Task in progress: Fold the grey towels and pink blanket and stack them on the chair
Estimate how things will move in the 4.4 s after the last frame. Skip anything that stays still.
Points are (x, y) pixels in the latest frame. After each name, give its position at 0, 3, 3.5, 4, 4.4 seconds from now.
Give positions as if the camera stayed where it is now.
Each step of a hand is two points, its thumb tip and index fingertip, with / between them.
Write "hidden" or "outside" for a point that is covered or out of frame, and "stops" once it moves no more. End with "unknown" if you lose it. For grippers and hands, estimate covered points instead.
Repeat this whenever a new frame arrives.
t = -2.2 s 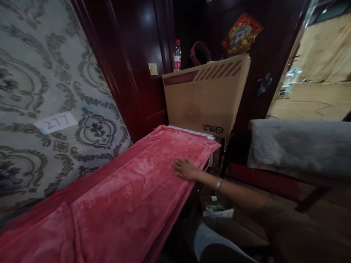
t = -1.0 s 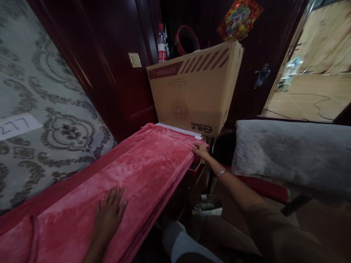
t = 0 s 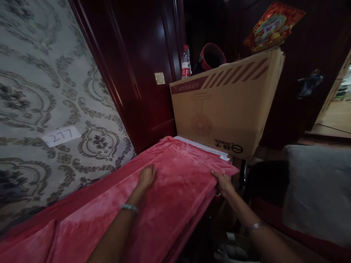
pink fleece blanket: (145, 208) outside outside outside outside
left hand: (155, 169)/(155, 167) (95, 194)/(95, 197) (92, 220)/(88, 214) outside/(80, 253) outside/(81, 262)
right hand: (211, 169)/(211, 171) outside outside outside outside/(169, 243)

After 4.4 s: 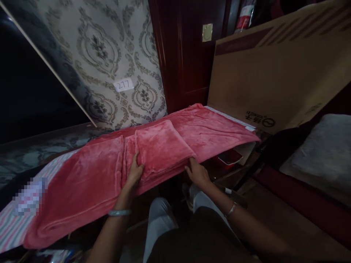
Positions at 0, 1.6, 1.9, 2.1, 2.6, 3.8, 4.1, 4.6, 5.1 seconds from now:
pink fleece blanket: (137, 161) (141, 163) (141, 160) (141, 159) (143, 160) (132, 162) (130, 165) stops
left hand: (143, 166)/(139, 151) (137, 138)/(133, 132) (137, 135)/(130, 129) (147, 128)/(142, 121) (171, 130)/(167, 125) (142, 157)/(135, 150) (139, 169)/(138, 158) (138, 174)/(134, 160) (150, 164)/(145, 154)
right hand: (186, 168)/(185, 160) (193, 173)/(186, 166) (190, 175)/(187, 169) (190, 177)/(185, 170) (194, 177)/(185, 171) (182, 156)/(178, 150) (174, 156)/(172, 148) (161, 157)/(159, 146) (159, 167)/(156, 157)

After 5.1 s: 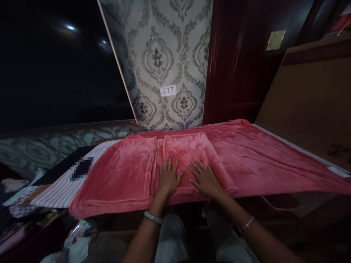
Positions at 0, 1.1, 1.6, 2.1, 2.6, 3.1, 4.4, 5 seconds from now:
pink fleece blanket: (159, 167) (159, 172) (158, 172) (161, 174) (161, 175) (158, 172) (182, 161) (191, 163)
left hand: (180, 172)/(177, 159) (183, 179)/(177, 164) (170, 182)/(170, 172) (149, 194)/(154, 179) (107, 182)/(101, 178) (100, 187)/(94, 188) (172, 117)/(170, 116) (195, 131)/(193, 129)
right hand: (189, 179)/(187, 166) (167, 138)/(168, 139) (160, 137)/(157, 132) (157, 141)/(154, 139) (140, 167)/(139, 152) (131, 182)/(129, 167) (189, 163)/(197, 146) (220, 173)/(216, 162)

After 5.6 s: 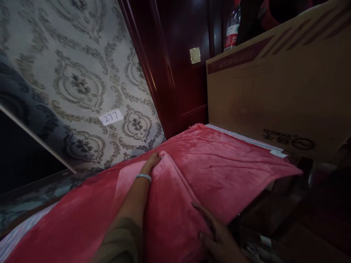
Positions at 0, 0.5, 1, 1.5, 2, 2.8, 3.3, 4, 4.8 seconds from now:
pink fleece blanket: (162, 210) (163, 209) (152, 209) (106, 235) (149, 221) (156, 212) (156, 209) (152, 213) (154, 215)
left hand: (162, 156)/(162, 156) (169, 156)/(165, 157) (146, 139)/(143, 141) outside/(2, 160) (85, 187)/(81, 186) (133, 196)/(129, 186) (116, 210)/(113, 200) (130, 236)/(126, 216) (109, 203)/(114, 206)
right hand: (199, 233)/(191, 205) (195, 229)/(195, 199) (192, 230)/(195, 197) (192, 163)/(184, 138) (163, 151)/(163, 142) (153, 182)/(154, 172) (176, 174)/(175, 166) (174, 201)/(170, 187) (177, 170)/(176, 167)

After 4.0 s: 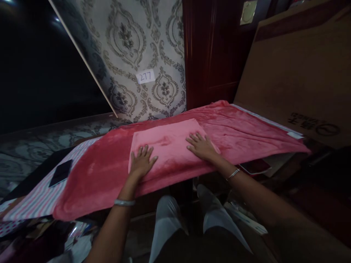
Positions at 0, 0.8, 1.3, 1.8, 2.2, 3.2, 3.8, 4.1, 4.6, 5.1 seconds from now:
pink fleece blanket: (171, 150) (172, 153) (161, 130) (169, 149) stops
left hand: (156, 157)/(152, 148) (142, 138)/(143, 142) unknown
right hand: (188, 147)/(186, 139) (194, 128)/(193, 128) (192, 109)/(190, 107) (212, 149)/(203, 147) (184, 148)/(180, 136) (204, 159)/(195, 152) (170, 140)/(168, 133) (175, 137)/(175, 131) (173, 137)/(169, 132) (168, 132)/(166, 128)

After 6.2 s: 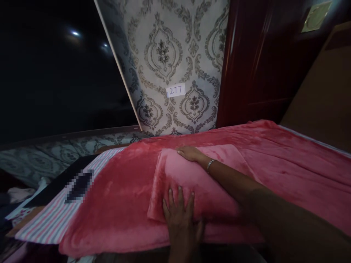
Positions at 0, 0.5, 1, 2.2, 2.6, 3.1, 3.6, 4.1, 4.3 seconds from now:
pink fleece blanket: (200, 183) (200, 183) (200, 183) (200, 183) (200, 183) (200, 183) (211, 183) (224, 196) (224, 196)
left hand: (195, 215)/(192, 192) (180, 209)/(177, 190) (179, 207)/(174, 190) (215, 212)/(216, 191) (263, 234)/(257, 201) (258, 239)/(264, 210) (167, 187)/(158, 177) (163, 192)/(155, 180) (178, 198)/(172, 181)
right hand: (178, 152)/(175, 149) (164, 182)/(154, 176) (170, 151)/(167, 148) (230, 143)/(226, 139) (222, 174)/(213, 162) (242, 161)/(237, 151) (252, 186)/(252, 164) (255, 188)/(246, 169) (200, 204)/(189, 187)

